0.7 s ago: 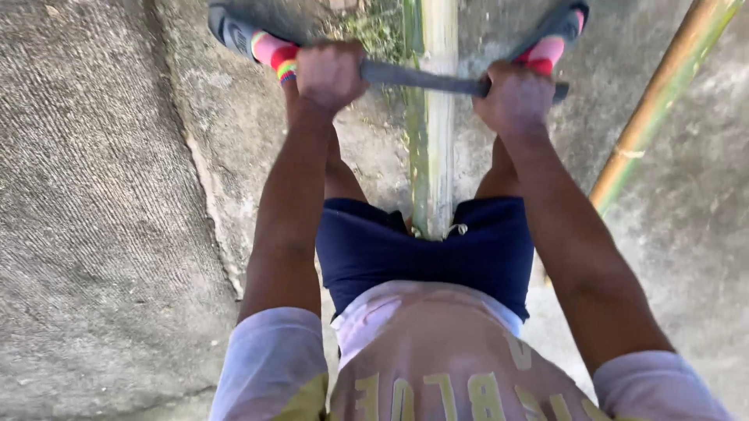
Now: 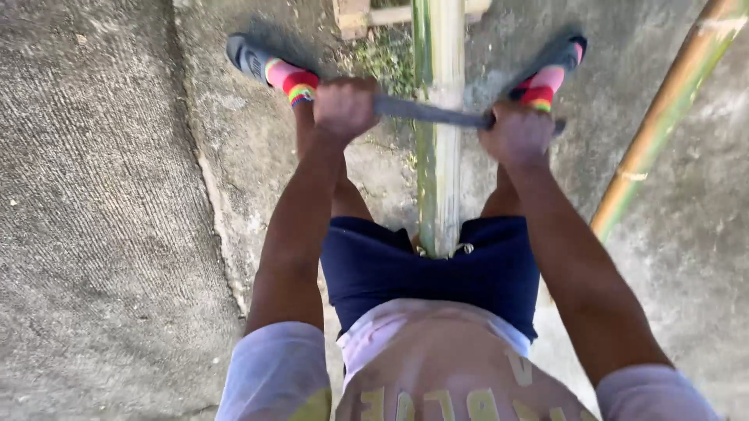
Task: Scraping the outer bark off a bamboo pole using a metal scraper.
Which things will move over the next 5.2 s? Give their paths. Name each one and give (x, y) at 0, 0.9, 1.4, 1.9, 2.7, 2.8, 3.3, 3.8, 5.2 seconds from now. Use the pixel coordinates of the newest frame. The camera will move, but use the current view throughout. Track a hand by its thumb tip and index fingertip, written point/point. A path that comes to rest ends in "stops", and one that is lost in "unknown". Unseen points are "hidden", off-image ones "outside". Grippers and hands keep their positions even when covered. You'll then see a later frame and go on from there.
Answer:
long dark metal scraper blade: (435, 115) (433, 102) (438, 110) (444, 66) (442, 73) (440, 55) (438, 71) (450, 115) outside
left hand: (374, 98)/(367, 92) (367, 90)/(365, 79) (374, 102)/(366, 95) (406, 66)/(365, 74) (411, 71)/(372, 67) (404, 49)/(379, 42) (404, 65)/(365, 68) (418, 117)/(386, 118) unknown
right hand: (486, 121)/(491, 117) (481, 108)/(490, 105) (485, 115)/(498, 105) (471, 82)/(512, 85) (474, 93)/(510, 99) (470, 74)/(507, 84) (465, 91)/(505, 100) (475, 129)/(511, 131) (482, 19)/(519, 14)

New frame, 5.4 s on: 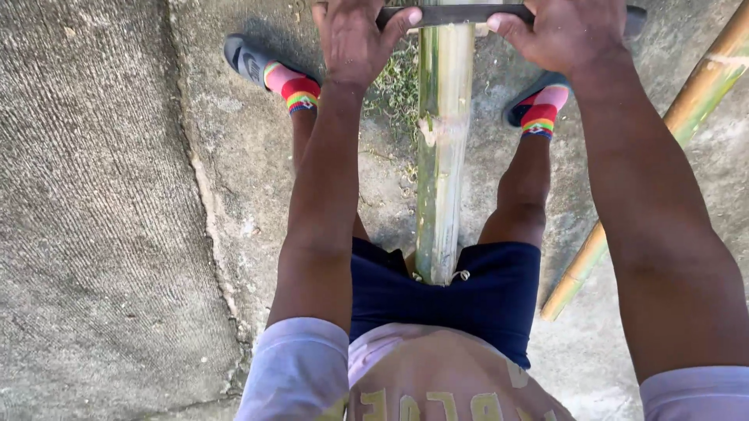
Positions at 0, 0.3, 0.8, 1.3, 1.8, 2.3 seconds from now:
long dark metal scraper blade: (468, 14) (463, 71) (462, 93) (463, 90) (469, 196) (465, 198)
left hand: (420, 21)/outside (416, 76)/(383, 79) (425, 92)/(390, 89) (426, 95)/(392, 88) (442, 194)/(409, 186) (442, 200)/(411, 189)
right hand: (499, 30)/(537, 20) (489, 85)/(526, 89) (492, 107)/(526, 113) (486, 116)/(522, 122) (488, 211)/(516, 218) (484, 214)/(502, 219)

